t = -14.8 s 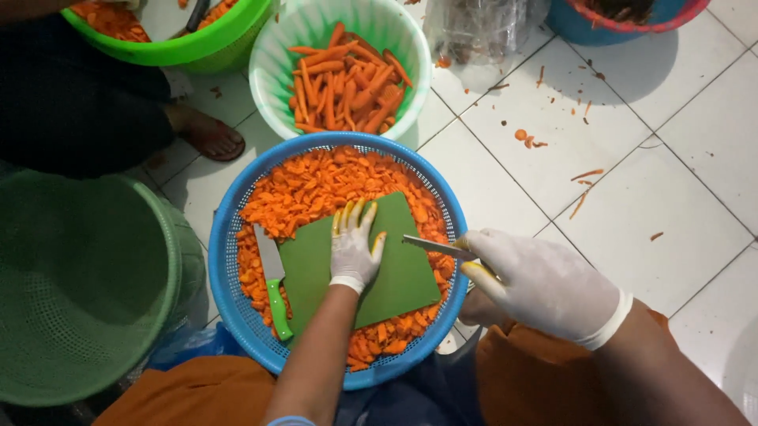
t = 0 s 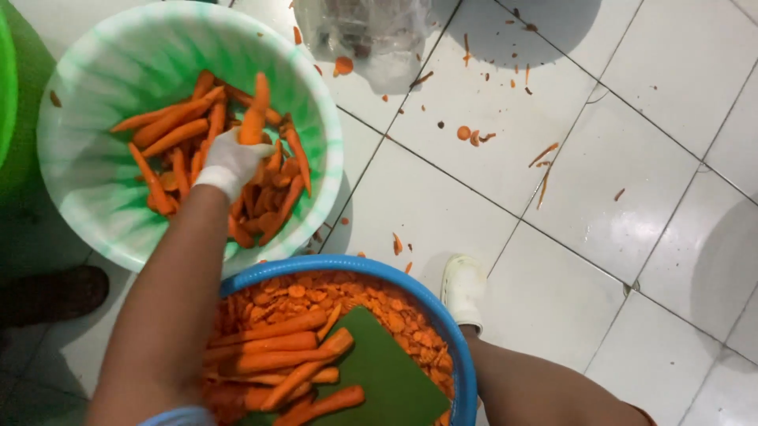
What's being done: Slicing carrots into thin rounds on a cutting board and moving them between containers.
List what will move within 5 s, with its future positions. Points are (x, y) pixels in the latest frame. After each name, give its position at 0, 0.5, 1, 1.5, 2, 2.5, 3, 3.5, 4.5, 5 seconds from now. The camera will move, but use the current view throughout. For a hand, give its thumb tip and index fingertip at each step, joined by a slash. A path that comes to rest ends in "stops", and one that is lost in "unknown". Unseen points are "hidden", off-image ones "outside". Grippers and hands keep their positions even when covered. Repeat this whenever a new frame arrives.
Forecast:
large thick carrot: (253, 116) (273, 110) outside hidden hidden hidden outside outside outside outside
curved carrot: (324, 406) (324, 406) (324, 406) (324, 406) (324, 406) outside hidden hidden outside outside
pile of whole peeled carrots: (270, 355) (270, 355) (270, 355) (270, 355) (270, 355) (200, 391) (181, 387) (200, 378) stops
left hand: (268, 149)/(262, 109) (293, 143)/(281, 120) outside unknown

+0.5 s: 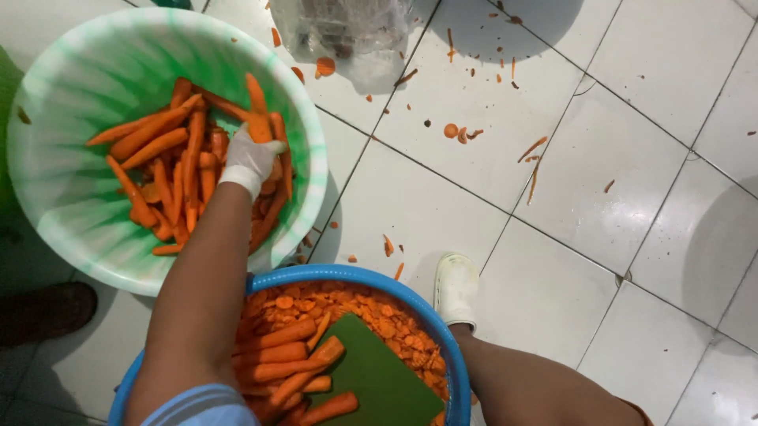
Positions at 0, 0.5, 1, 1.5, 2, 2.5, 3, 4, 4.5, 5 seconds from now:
large thick carrot: (258, 114) outside hidden hidden hidden outside outside outside outside outside
curved carrot: (322, 412) (322, 412) (322, 412) (322, 412) outside hidden hidden outside stops
pile of whole peeled carrots: (284, 361) (284, 361) (284, 361) (284, 361) (190, 397) (169, 396) (187, 387) stops
left hand: (280, 146)/(267, 123) outside unknown

